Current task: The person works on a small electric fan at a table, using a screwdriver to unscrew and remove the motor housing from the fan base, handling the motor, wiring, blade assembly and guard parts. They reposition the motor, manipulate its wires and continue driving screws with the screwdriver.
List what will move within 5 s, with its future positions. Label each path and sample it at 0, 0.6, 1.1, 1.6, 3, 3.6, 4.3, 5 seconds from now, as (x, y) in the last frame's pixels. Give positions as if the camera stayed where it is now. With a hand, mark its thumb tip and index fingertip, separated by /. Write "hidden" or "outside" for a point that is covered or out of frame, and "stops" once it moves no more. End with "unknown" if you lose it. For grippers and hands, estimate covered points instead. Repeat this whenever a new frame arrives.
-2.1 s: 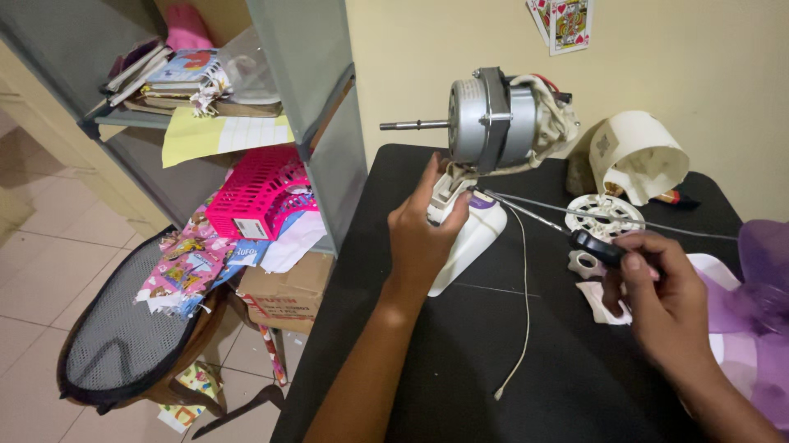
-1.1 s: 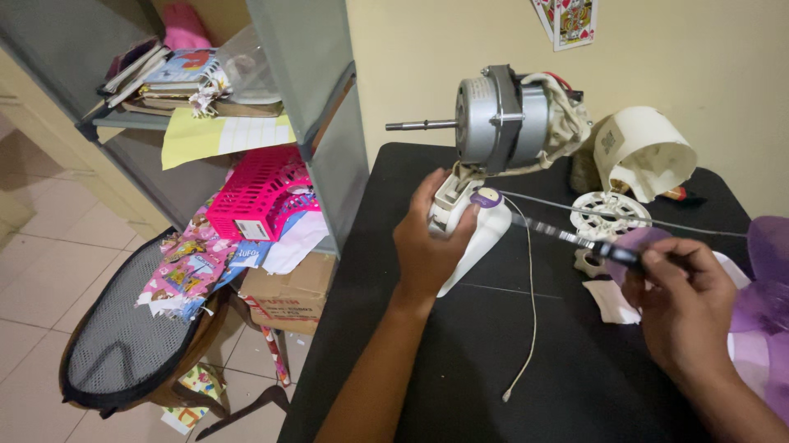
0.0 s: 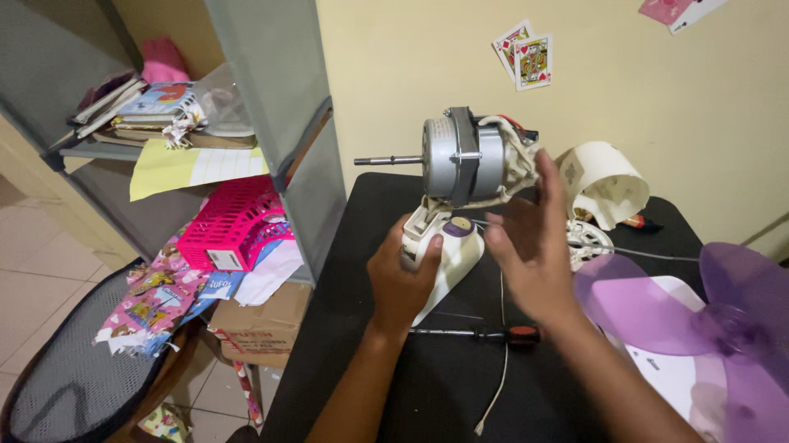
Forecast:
electric fan with bare motor on white base: (459, 167) (458, 164) (459, 172) (449, 181) (443, 200) (434, 199) (443, 196) (453, 191)
left hand: (437, 238)/(418, 214) (438, 239)/(419, 214) (438, 237)/(415, 214) (441, 239)/(418, 213) (464, 252)/(395, 188) (427, 222)/(363, 166) (424, 251)/(398, 207) (427, 252)/(401, 189)
right hand: (496, 226)/(550, 157) (513, 172)/(533, 130) (501, 205)/(554, 147) (461, 244)/(487, 207) (459, 236)/(455, 211) (453, 235)/(454, 197) (458, 234)/(456, 202) (454, 249)/(505, 161)

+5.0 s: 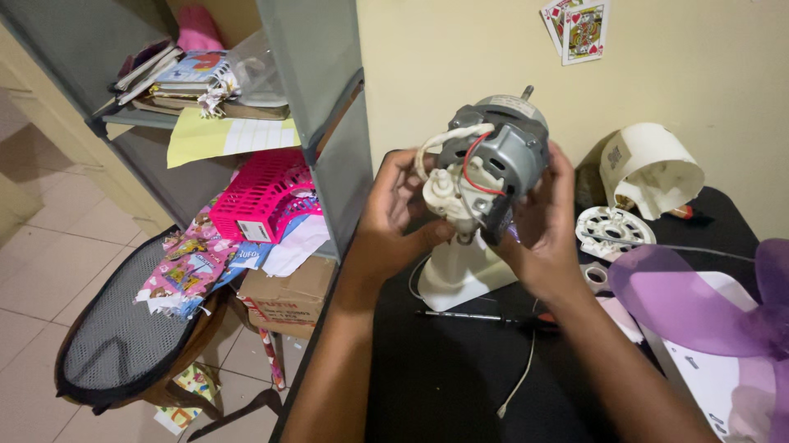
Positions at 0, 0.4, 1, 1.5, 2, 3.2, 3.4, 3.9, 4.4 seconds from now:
electric fan with bare motor on white base: (486, 170) (475, 173) (461, 179) (454, 175) (459, 176) (459, 176) (457, 172) (461, 174) (464, 170)
screwdriver with black and red handle: (501, 319) (501, 319) (501, 319) (501, 319) (501, 319) (501, 319) (501, 319) (507, 327) (525, 332)
left hand: (456, 234)/(430, 166) (464, 250)/(457, 211) (424, 213)/(437, 229) (422, 214)/(430, 237) (420, 214)/(433, 223) (470, 224)/(458, 207) (475, 224)/(462, 205) (484, 220)/(467, 191) (482, 213)/(467, 198)
right hand: (483, 231)/(545, 138) (472, 219)/(527, 151) (474, 218)/(484, 180) (473, 217)/(483, 180) (474, 215)/(482, 183) (476, 239)/(485, 197) (488, 245)/(499, 196) (524, 362)/(523, 319) (550, 352)/(553, 328)

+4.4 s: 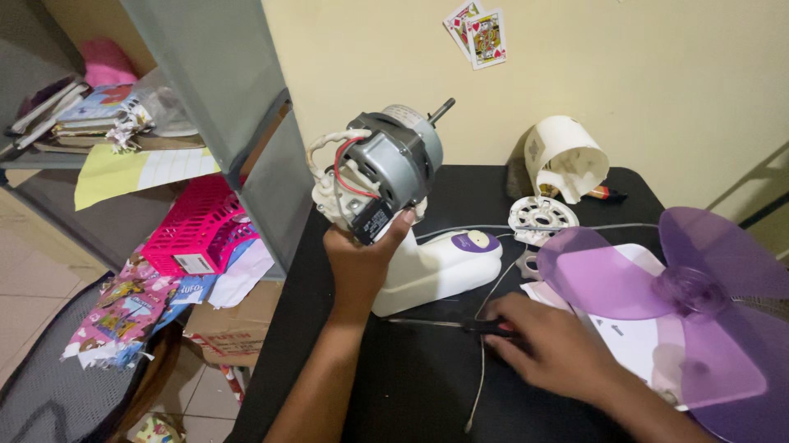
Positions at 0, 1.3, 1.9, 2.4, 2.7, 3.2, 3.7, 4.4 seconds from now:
screwdriver with black and red handle: (469, 325) (529, 262) (518, 273) (527, 263) (526, 256) (526, 256) (529, 258) (528, 250)
left hand: (409, 215)/(395, 202) (415, 212)/(400, 214) (421, 218)/(403, 215) (427, 220)/(404, 214) (421, 217)/(404, 213) stops
right hand: (493, 341)/(495, 317) (560, 292)/(567, 266) (569, 319)/(575, 296) (599, 298)/(588, 266) (591, 303)/(591, 274) (594, 305)/(598, 280) (606, 308)/(629, 274) (607, 288)/(595, 262)

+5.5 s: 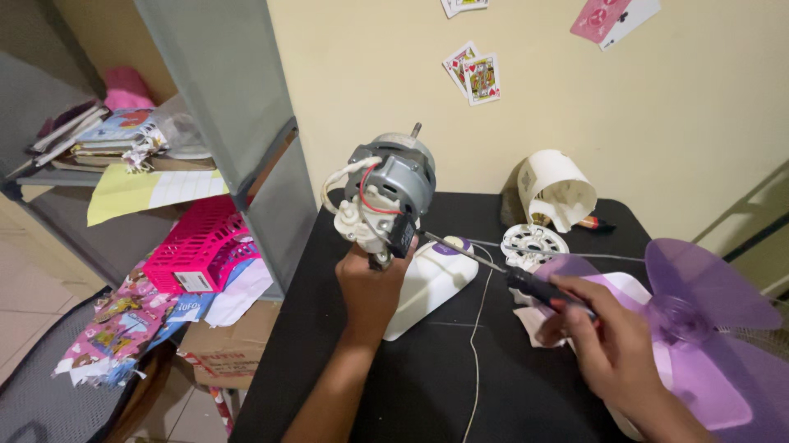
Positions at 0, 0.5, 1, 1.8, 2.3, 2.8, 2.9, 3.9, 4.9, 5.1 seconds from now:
electric fan with bare motor on white base: (387, 197) (394, 198) (393, 198) (404, 194) (398, 199) stops
screwdriver with black and red handle: (513, 276) (512, 269) (507, 278) (510, 361) (501, 370) (509, 384) (521, 397) (504, 373) (508, 379) (508, 379)
small metal screw: hidden hidden hidden hidden hidden hidden hidden hidden (637, 379) (610, 372)
left hand: (411, 242)/(390, 237) (404, 244)/(390, 240) (411, 242)/(394, 236) (417, 247)/(356, 215) (401, 285)/(348, 272) (511, 373)/(513, 353) (532, 379)/(537, 362) (560, 385)/(559, 377) (455, 360)/(449, 356) (370, 297)/(327, 254)
right hand: (574, 305)/(559, 287) (587, 291)/(555, 279) (550, 309)/(537, 277) (547, 407)/(541, 363) (537, 418)/(526, 378) (580, 411)/(577, 382) (633, 386)/(624, 360) (623, 400)/(614, 393) (639, 395)/(643, 383) (618, 387)/(613, 365)

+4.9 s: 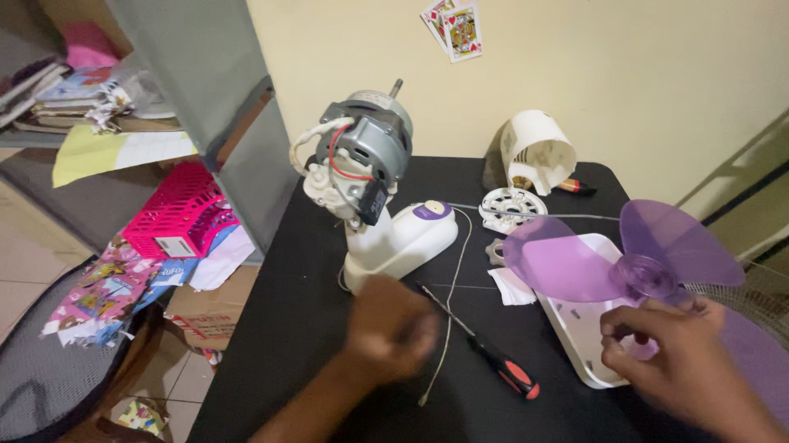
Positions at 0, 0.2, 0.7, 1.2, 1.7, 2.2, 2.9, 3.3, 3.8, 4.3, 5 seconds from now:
electric fan with bare motor on white base: (362, 160) (362, 160) (364, 158) (367, 153) (375, 152) (392, 153) (421, 161) (418, 161) (412, 160) (386, 162) (383, 161)
small metal screw: (605, 341) (577, 333) (427, 186) (387, 166) (390, 162) (423, 163) (466, 177) (475, 177) (465, 177) (431, 167) (423, 164)
left hand: (425, 322)/(419, 318) (337, 260)/(295, 217) (346, 199)/(326, 128) (393, 202)/(335, 133) (420, 222)/(343, 136) (434, 225)/(359, 134) (468, 241)/(402, 135) (470, 246)/(405, 140) (463, 244)/(404, 140) (404, 197)/(385, 146) (394, 185)/(378, 147)
right hand: (606, 355)/(610, 344) (584, 347)/(579, 326) (443, 192)/(433, 174) (403, 174)/(394, 157) (404, 168)/(395, 150) (430, 168)/(428, 150) (472, 180)/(475, 172) (481, 183)/(484, 175) (470, 182)/(474, 170) (437, 176)/(444, 147) (430, 175)/(427, 150)

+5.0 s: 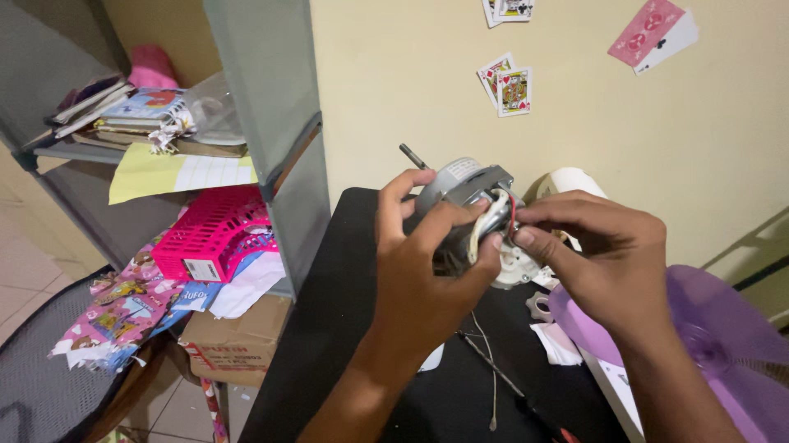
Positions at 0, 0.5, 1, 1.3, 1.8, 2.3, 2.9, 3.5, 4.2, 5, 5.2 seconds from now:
electric fan with bare motor on white base: (476, 219) (470, 216) (467, 225) (467, 226) (471, 223) (466, 221) stops
small metal screw: (515, 226) (515, 223) (504, 233) (504, 235) (505, 232) (497, 227) (495, 231) stops
left hand: (494, 247)/(482, 208) (493, 241)/(478, 206) (484, 250)/(470, 169) (485, 249)/(470, 170) (491, 246)/(472, 173) (486, 245)/(472, 172) (483, 240)/(469, 171) (482, 242)/(472, 171) (471, 244)/(462, 178) (472, 238)/(467, 186) (473, 238)/(471, 184)
right hand: (521, 237)/(521, 213) (521, 239)/(519, 214) (511, 244)/(512, 222) (514, 247)/(513, 226) (513, 240)/(512, 223) (504, 236)/(505, 220) (501, 236)/(499, 189) (501, 237)/(506, 201) (493, 238)/(506, 204) (501, 240)/(501, 225) (500, 241)/(502, 226)

